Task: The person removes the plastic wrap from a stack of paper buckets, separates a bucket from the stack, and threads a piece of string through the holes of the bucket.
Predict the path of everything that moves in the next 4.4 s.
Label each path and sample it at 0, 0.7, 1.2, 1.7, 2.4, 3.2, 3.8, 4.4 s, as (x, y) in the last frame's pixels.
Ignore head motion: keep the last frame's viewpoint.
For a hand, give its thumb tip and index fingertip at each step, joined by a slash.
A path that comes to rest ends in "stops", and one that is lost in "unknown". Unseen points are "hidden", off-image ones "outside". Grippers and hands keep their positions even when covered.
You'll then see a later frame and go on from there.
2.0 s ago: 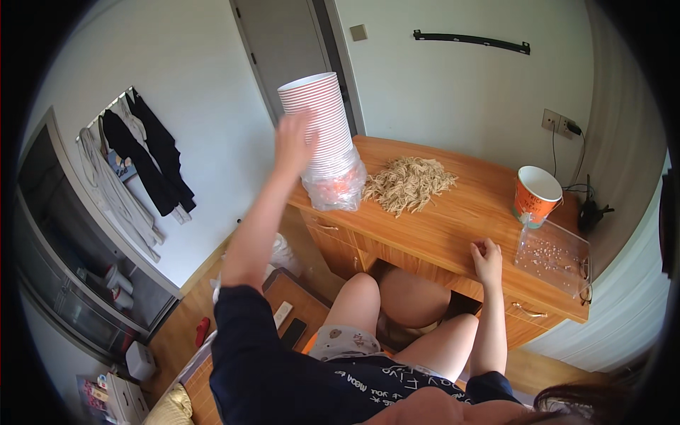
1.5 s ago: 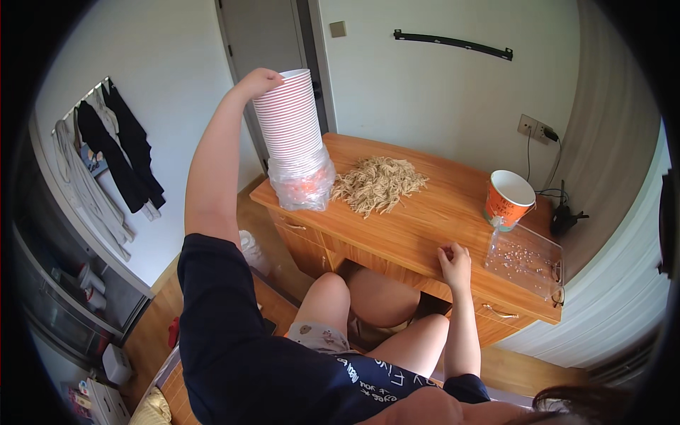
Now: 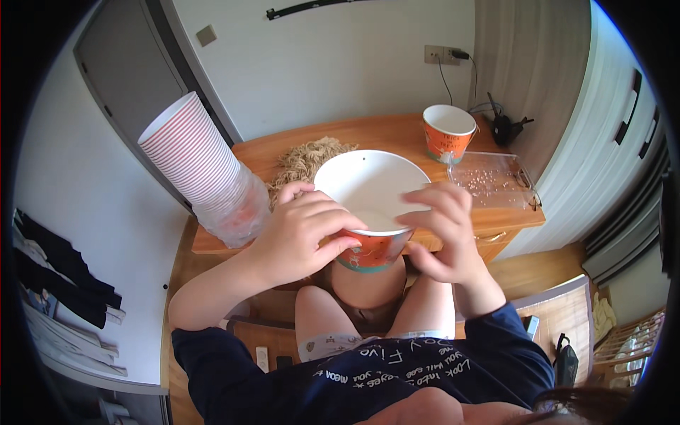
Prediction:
orange paper bucket: (372, 209) (354, 216) (359, 222) (358, 228) (375, 223) (379, 207) stops
left hand: (354, 241)/(356, 228) (343, 255)/(349, 246) (350, 257)/(356, 248) (351, 262)/(358, 252) (358, 247)/(358, 237) (340, 221)/(336, 201) (312, 211)/(311, 208) (284, 219)/(281, 216)
right hand: (415, 240)/(412, 221) (386, 253)/(377, 246) (391, 257)/(382, 251) (390, 261)/(383, 253) (402, 248)/(396, 241) (507, 183)/(507, 178) (514, 213)/(516, 205) (498, 219)/(502, 209)

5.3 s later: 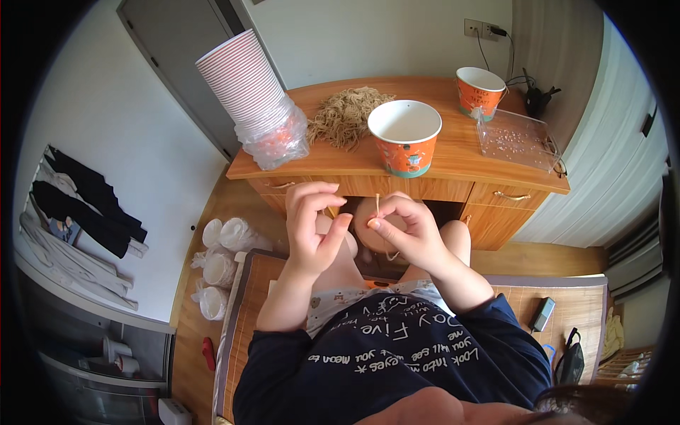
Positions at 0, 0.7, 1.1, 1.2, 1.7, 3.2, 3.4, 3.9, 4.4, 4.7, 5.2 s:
piece of tan string: (377, 208) (363, 271) (373, 274) (381, 271) (411, 225) (396, 162) (396, 162) (395, 161) (397, 158) (397, 161) (401, 167)
left hand: (357, 214)/(350, 205) (361, 246)/(357, 242) (373, 253)/(368, 250) (381, 251)/(378, 247) (407, 231)/(405, 228) (394, 167)/(388, 165) (394, 167)/(388, 165) (394, 166)/(388, 164) (399, 169)/(395, 163) (396, 180)/(395, 173) (392, 177)/(400, 179)
right hand: (371, 227)/(370, 223) (369, 255)/(377, 223) (379, 254)/(394, 229) (387, 252)/(406, 228) (417, 226)/(423, 213) (418, 159)/(407, 138) (413, 144)/(403, 125) (410, 140)/(391, 119) (403, 144)/(387, 128) (410, 151)/(412, 133) (394, 195)/(411, 182)

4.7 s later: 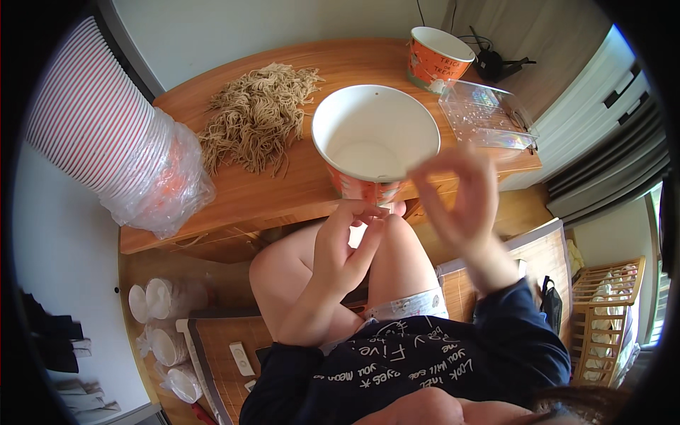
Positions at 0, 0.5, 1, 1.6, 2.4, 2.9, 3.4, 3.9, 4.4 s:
piece of tan string: (382, 198) (376, 194) (380, 204) (380, 203) (383, 207) (378, 205) (366, 207) (356, 209) (354, 209)
left hand: (378, 221)/(372, 209) (371, 218)/(379, 213) (368, 224)/(375, 213) (378, 222)/(376, 213) (387, 237)/(380, 219) (372, 227)/(367, 219) (359, 227)/(350, 219) (351, 225)/(340, 220) (351, 228)/(342, 223)
right hand: (409, 183)/(423, 161) (370, 235)/(394, 212) (384, 258)/(400, 246) (389, 238)/(406, 227) (392, 230)/(420, 214) (382, 229)/(403, 225) (372, 220)/(394, 240) (364, 226)/(387, 241) (360, 219)/(376, 226)

